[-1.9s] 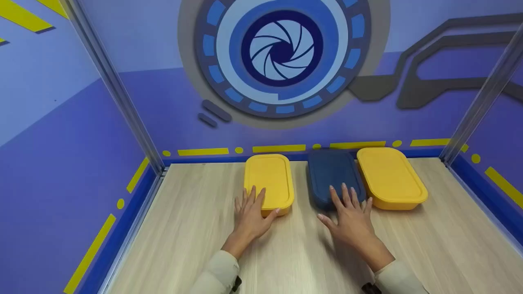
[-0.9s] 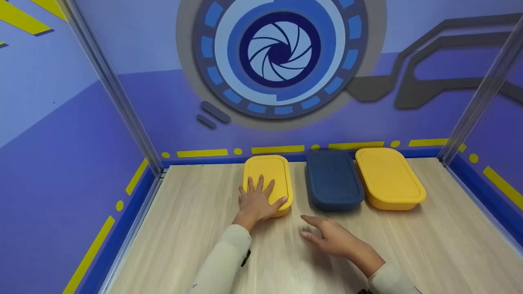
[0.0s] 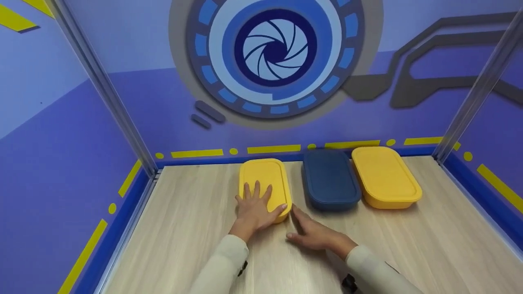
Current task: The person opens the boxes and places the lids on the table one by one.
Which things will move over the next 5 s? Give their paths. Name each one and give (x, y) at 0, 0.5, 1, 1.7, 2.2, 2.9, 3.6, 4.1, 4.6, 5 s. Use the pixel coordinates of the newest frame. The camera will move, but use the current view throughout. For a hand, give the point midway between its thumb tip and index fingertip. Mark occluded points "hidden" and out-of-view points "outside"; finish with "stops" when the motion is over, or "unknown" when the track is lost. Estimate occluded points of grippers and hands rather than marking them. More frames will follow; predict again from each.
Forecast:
left hand: (282, 197) (287, 205) (286, 208) stops

